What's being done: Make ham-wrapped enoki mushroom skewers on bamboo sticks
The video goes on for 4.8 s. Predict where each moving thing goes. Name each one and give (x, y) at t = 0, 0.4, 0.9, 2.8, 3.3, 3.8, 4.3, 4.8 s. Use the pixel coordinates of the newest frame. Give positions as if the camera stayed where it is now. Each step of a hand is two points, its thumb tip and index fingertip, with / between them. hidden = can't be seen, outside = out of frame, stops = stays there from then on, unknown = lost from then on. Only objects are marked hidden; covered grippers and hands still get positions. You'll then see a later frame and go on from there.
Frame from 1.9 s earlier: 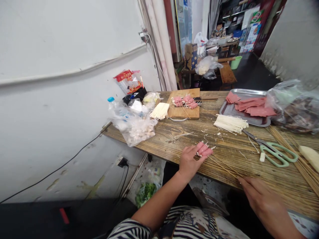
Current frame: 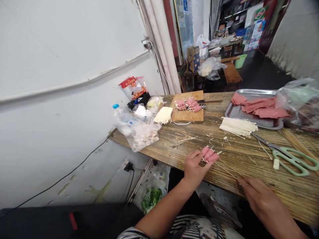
skewer of ham-wrapped enoki rolls: (210, 155) (210, 155) (210, 156) (190, 104) stops
left hand: (211, 160)/(208, 153) (211, 160)/(208, 153) (211, 160)/(209, 153) (185, 153)/(187, 145) (187, 154)/(188, 145) (189, 153)/(189, 146) (190, 153)/(190, 147) (190, 153)/(192, 146)
right hand: (246, 189)/(235, 181) (243, 187)/(234, 179) (238, 184)/(229, 177) (197, 110)/(199, 115) (189, 110)/(194, 114) unknown

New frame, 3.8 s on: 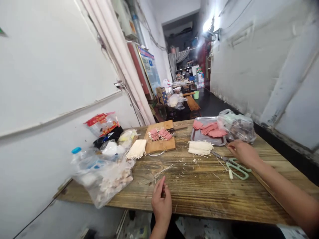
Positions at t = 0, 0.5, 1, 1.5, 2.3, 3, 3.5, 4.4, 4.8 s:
pink ham slice: hidden hidden hidden (189, 155) (192, 182) stops
left hand: (165, 186)/(165, 177) (166, 186)/(166, 177) (166, 185)/(167, 177) (166, 185)/(167, 176) (166, 186)/(168, 176) (166, 186)/(168, 176) (184, 170)/(189, 162) (192, 156)/(193, 152) (193, 157)/(193, 153)

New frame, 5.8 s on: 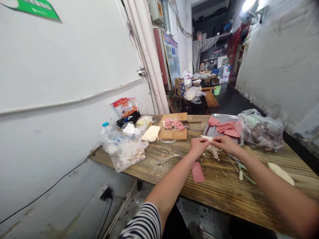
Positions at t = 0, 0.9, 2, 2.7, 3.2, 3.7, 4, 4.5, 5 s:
small tuft of enoki mushrooms: hidden hidden (213, 160) (210, 157) (200, 164) (198, 169) (199, 169) (199, 172) (199, 175)
left hand: (210, 142)/(210, 141) (215, 143)/(217, 145) (213, 163)/(210, 167) (210, 156)/(213, 157) (199, 162)/(205, 162) (200, 169)/(201, 167) (199, 171)/(201, 171) (198, 176)/(201, 177) (198, 181)/(198, 180)

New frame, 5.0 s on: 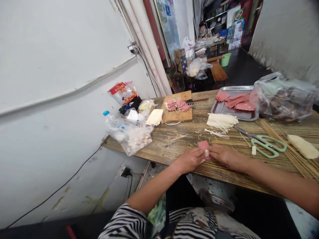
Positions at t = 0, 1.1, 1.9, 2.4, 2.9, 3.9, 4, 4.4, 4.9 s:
left hand: (206, 159)/(207, 158) (208, 153)/(209, 154) (206, 151)/(206, 150) (204, 150)/(205, 151) (207, 155)/(205, 154) (207, 150)/(206, 153) (207, 150)/(206, 153) (206, 154)/(205, 152) (205, 150)/(205, 153)
right hand: (210, 156)/(205, 155) (207, 150)/(210, 155) (211, 155)/(204, 152) (208, 155)/(205, 155) (203, 151)/(207, 156) (203, 151)/(208, 155) (203, 151)/(208, 154) (205, 152)/(208, 153) (205, 149)/(207, 150)

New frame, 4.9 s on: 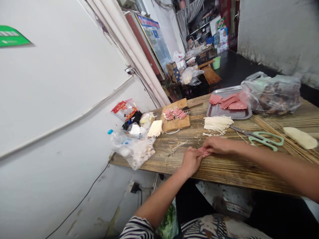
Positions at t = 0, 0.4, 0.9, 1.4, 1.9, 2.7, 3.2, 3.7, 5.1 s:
left hand: (206, 154)/(207, 157) (205, 153)/(206, 158) (205, 155)/(205, 155) (206, 152)/(204, 158) (206, 151)/(205, 151) (205, 150)/(205, 150) (205, 148)/(204, 152) (206, 149)/(206, 148) (206, 148)/(208, 147)

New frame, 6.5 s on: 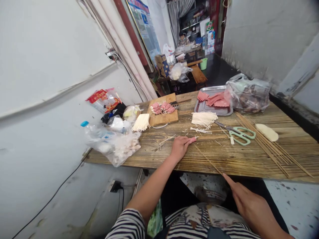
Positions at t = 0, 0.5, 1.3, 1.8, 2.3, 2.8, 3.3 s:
bamboo stick: (209, 161) (209, 158) (208, 157) (207, 156) (207, 156) (204, 153) (201, 146)
right hand: (234, 190)/(223, 173) (231, 187)/(221, 171) (229, 184)/(219, 169) (227, 183)/(218, 168) (227, 181)/(215, 165) (225, 177)/(212, 164) (215, 160)/(206, 151)

